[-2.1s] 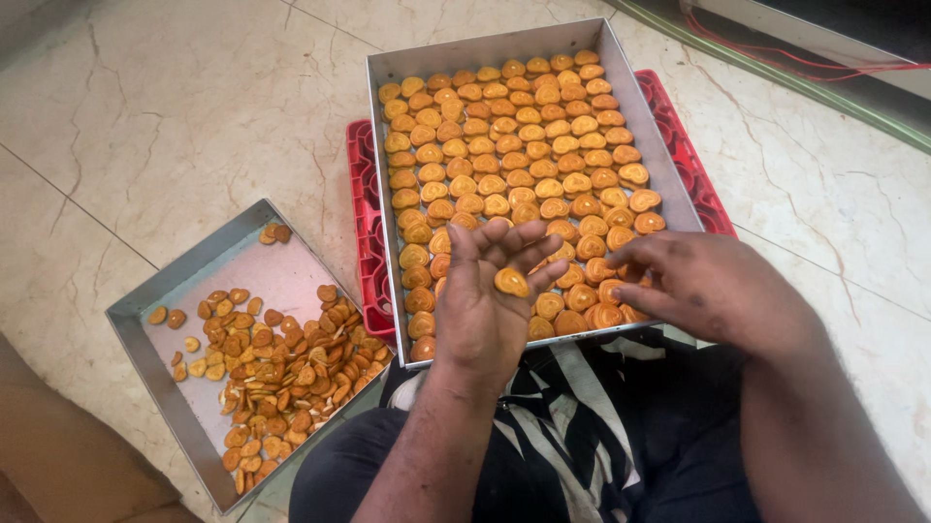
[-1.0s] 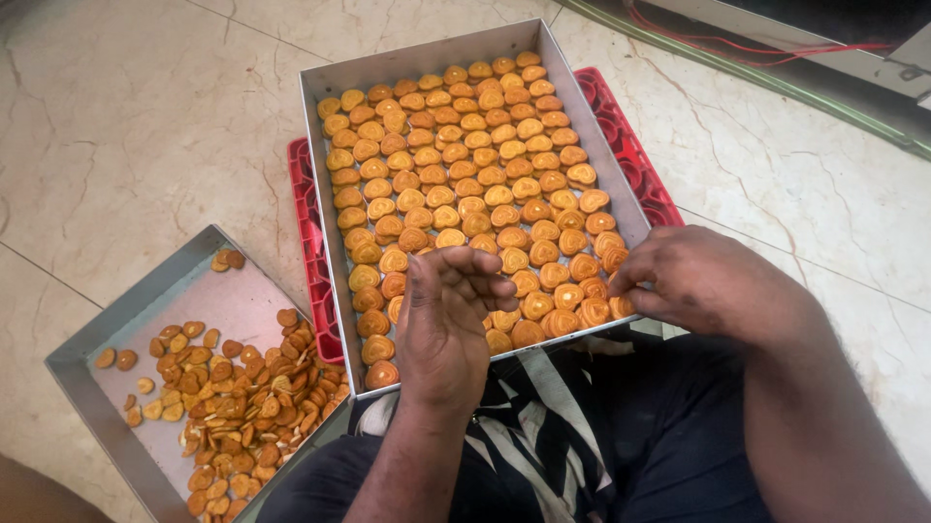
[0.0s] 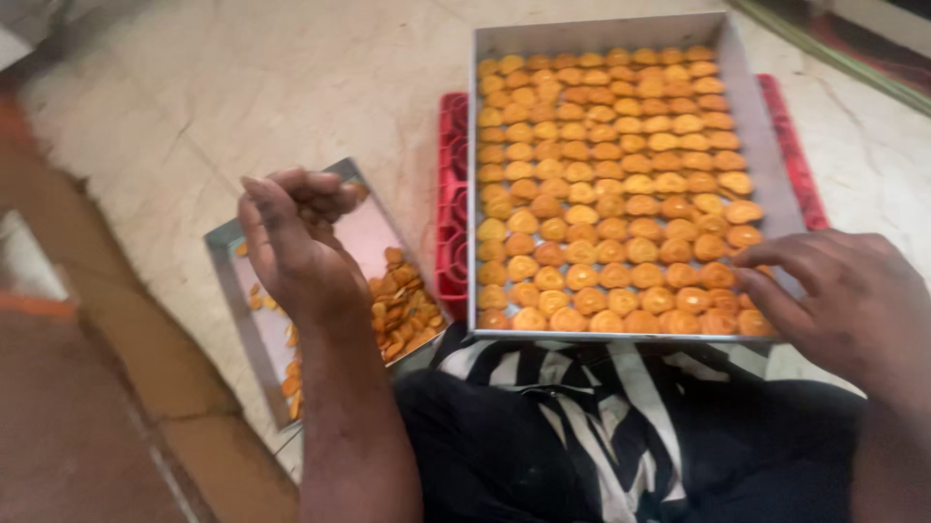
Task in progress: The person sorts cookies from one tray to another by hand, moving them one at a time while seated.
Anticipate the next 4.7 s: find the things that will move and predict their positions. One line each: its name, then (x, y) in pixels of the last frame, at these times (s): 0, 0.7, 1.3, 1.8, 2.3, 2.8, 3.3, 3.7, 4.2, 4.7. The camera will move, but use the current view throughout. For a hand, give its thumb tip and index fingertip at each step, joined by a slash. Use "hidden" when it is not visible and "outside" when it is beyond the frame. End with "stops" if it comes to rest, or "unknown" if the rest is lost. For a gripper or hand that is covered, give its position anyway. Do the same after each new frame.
handful of golden cookies: hidden hidden hidden (306, 223) (294, 239) (489, 201) (458, 182) (427, 185) (438, 184) (440, 182)
round golden cookie: hidden hidden hidden hidden hidden hidden (491, 203) (494, 215) (501, 268) (495, 287)
left hand: (259, 206)/(304, 194) (386, 313)/(347, 283) (374, 242)/(343, 225) (327, 217)/(307, 217) (269, 214)/(275, 221) (447, 151)/(459, 154) (414, 148)/(430, 147) (385, 152)/(405, 151) (402, 153)/(420, 152) (403, 152)/(421, 150)
right hand: (732, 287)/(747, 278) (687, 308)/(692, 282) (720, 316)/(720, 298) (664, 283)/(675, 277) (665, 294)/(671, 285) (532, 266)/(537, 232) (482, 227)/(500, 185) (510, 214)/(499, 208) (509, 257)/(504, 248) (499, 281)/(502, 273)

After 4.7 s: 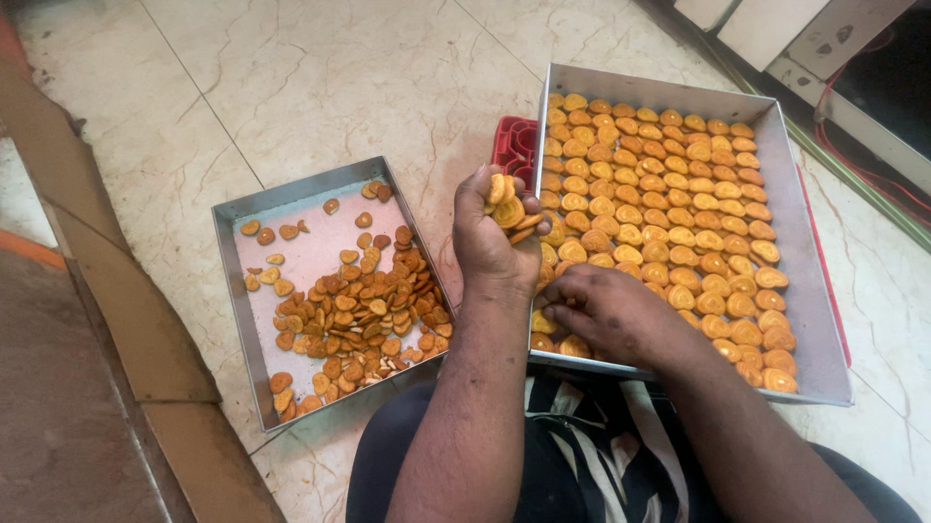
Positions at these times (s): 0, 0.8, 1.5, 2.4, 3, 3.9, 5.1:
handful of golden cookies: (509, 206) (579, 218) (562, 217) (561, 216) (621, 237) (579, 229) (640, 253)
round golden cookie: hidden (587, 223) (609, 274) (573, 324) (572, 325) (572, 328) hidden
round golden cookie: hidden hidden hidden hidden (626, 245) (602, 329) hidden
left hand: (481, 170)/(495, 172) (557, 170)/(577, 180) (548, 156)/(558, 171) (540, 155)/(552, 167) (619, 186)/(617, 205) (556, 173)/(570, 193) (662, 214)/(650, 247)
right hand: (549, 314)/(548, 306) (582, 257)/(599, 209) (624, 273)/(617, 239) (583, 323)/(585, 312) (615, 270)/(625, 240) (619, 325)/(611, 313) (648, 296)/(668, 252)

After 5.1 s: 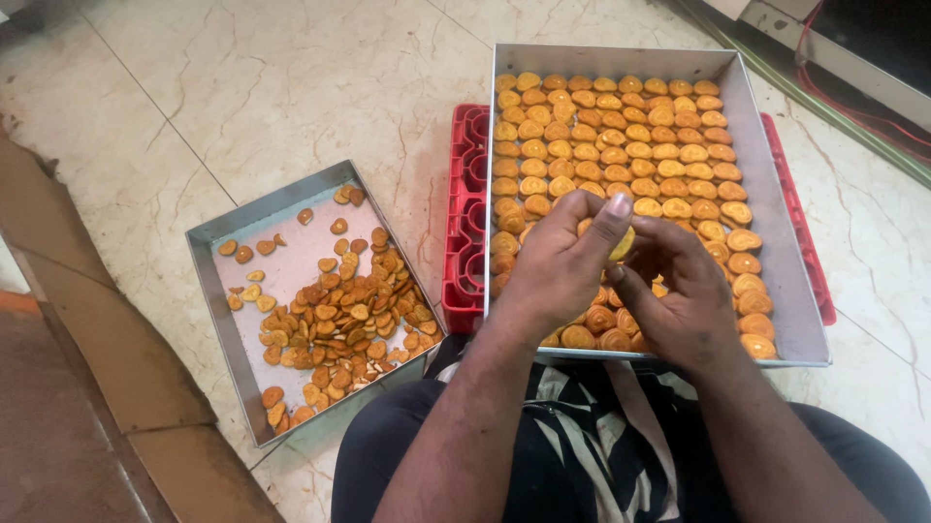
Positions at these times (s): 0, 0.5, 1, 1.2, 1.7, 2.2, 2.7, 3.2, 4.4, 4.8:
handful of golden cookies: (592, 232) (567, 229) (545, 226) (547, 225) (574, 237) (576, 245) (577, 252) (579, 258) hidden hidden
round golden cookie: (618, 243) (639, 257) (604, 313) (603, 316) (640, 322) stops
round golden cookie: hidden hidden hidden hidden hidden (662, 297) (672, 322) (669, 319) hidden (681, 323)
round golden cookie: hidden hidden hidden hidden hidden hidden hidden hidden (669, 261) (732, 266)
left hand: (605, 190)/(605, 225) (591, 182)/(592, 215) (533, 168)/(551, 193) (537, 169)/(552, 194) (534, 175)/(589, 209) (658, 248)/(644, 244) (609, 202)/(619, 226) (535, 184)/(589, 210) (666, 237)/(659, 252) (646, 220)/(632, 245)
right hand: (609, 275)/(624, 228) (645, 266)/(663, 245) (608, 307)/(612, 294) (608, 311)/(616, 301) (620, 288)/(621, 270) (625, 317)/(639, 268) (667, 301)/(657, 284) (644, 319)/(642, 303) (684, 285)/(679, 248) (741, 258)/(739, 240)

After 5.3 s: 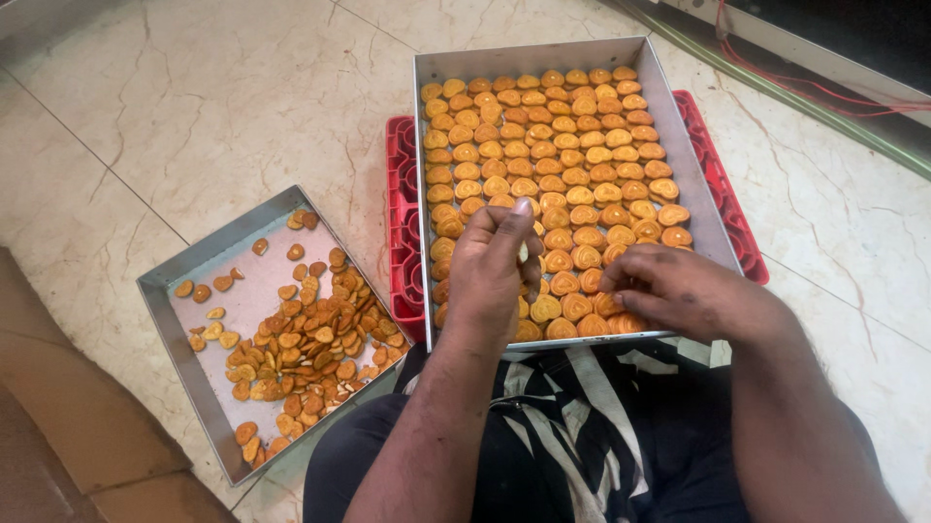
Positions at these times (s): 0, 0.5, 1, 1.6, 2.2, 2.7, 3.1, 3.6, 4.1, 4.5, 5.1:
handful of golden cookies: (522, 253) (505, 251) (519, 254) (531, 261) (543, 269) (542, 271) (541, 273) (539, 276) (536, 277) (539, 277) (528, 269)
round golden cookie: hidden (517, 273) (533, 282) (543, 271) (553, 261) (601, 242) (658, 249) (661, 285) (660, 290) hidden hidden
left hand: (521, 203)/(523, 226) (445, 203)/(501, 213) (481, 202)/(516, 218) (562, 208)/(547, 232) (523, 201)/(562, 236) (589, 236)/(581, 249) (559, 217)/(556, 240) (550, 215)/(544, 236) (546, 215)/(543, 236) (545, 215)/(541, 239) (518, 207)/(538, 232)
right hand: (612, 302)/(608, 287) (575, 303)/(576, 278) (544, 298)/(543, 276) (555, 284)/(566, 273) (570, 272)/(565, 250) (611, 248)/(618, 237) (673, 254)/(670, 223) (672, 282)/(662, 267) (662, 275)/(644, 260) (651, 285)/(644, 262) (639, 298)/(628, 280)

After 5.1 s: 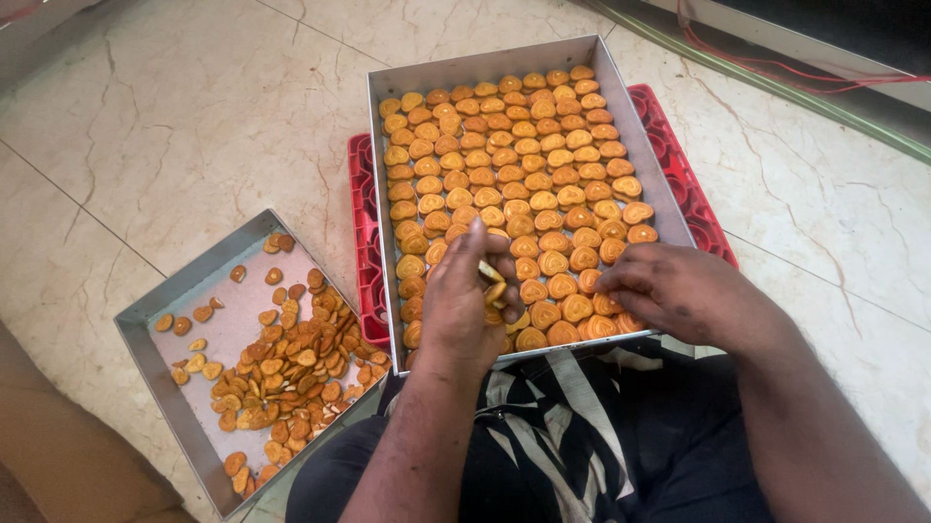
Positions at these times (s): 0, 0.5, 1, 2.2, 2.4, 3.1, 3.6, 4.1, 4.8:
handful of golden cookies: (492, 286) (504, 294) (517, 303) (513, 309) (512, 304) (507, 309) hidden hidden hidden
round golden cookie: hidden (512, 289) (522, 302) (637, 293) (634, 295) hidden hidden hidden hidden
left hand: (476, 226)/(499, 249) (414, 240)/(485, 238) (469, 244)/(505, 251) (493, 241)/(508, 257) (464, 239)/(504, 250) (445, 241)/(505, 253) (322, 216)/(338, 239) (269, 340)/(224, 338) (361, 352)/(331, 301)
right hand: (610, 303)/(598, 284) (535, 335)/(533, 321) (534, 323)/(527, 290) (644, 291)/(630, 275) (643, 296)/(631, 276) (561, 342)/(563, 317) (538, 359)/(538, 342) (523, 350)/(528, 334) (538, 354)/(542, 338)

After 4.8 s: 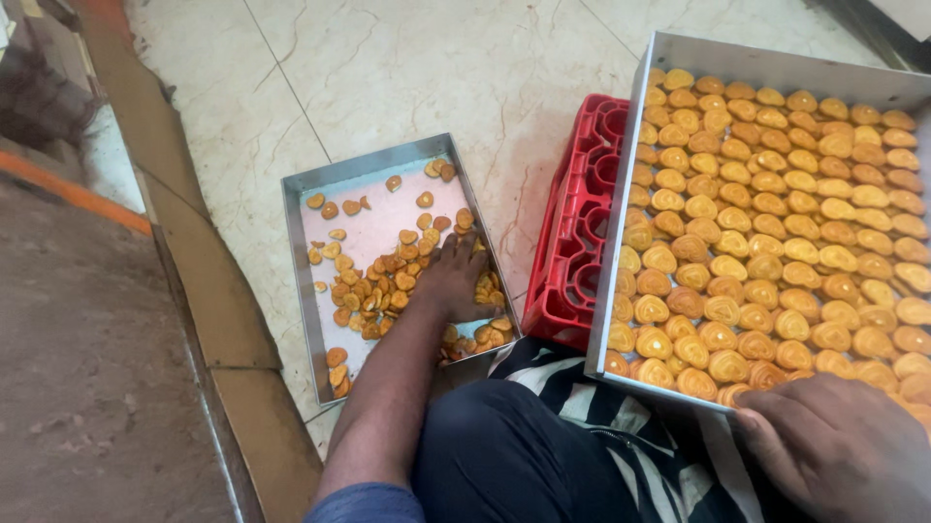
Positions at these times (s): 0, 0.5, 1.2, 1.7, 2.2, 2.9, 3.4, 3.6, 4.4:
handful of golden cookies: hidden (475, 271) (385, 241) (873, 323) (857, 392) (832, 365) (823, 360) (830, 360) (797, 334)
round golden cookie: hidden hidden hidden (911, 319) (911, 347) outside outside outside outside
left hand: (495, 314)/(483, 250) (480, 285)/(475, 266) (382, 212)/(371, 219) outside/(909, 339) outside/(873, 361) (897, 294)/(849, 319) (882, 291)/(848, 316) (888, 291)/(850, 317) (830, 247)/(812, 281)
right hand: (741, 421)/(746, 403) (749, 416)/(758, 405) (741, 418)/(746, 407) (908, 369)/outside (915, 394)/outside outside outside outside outside

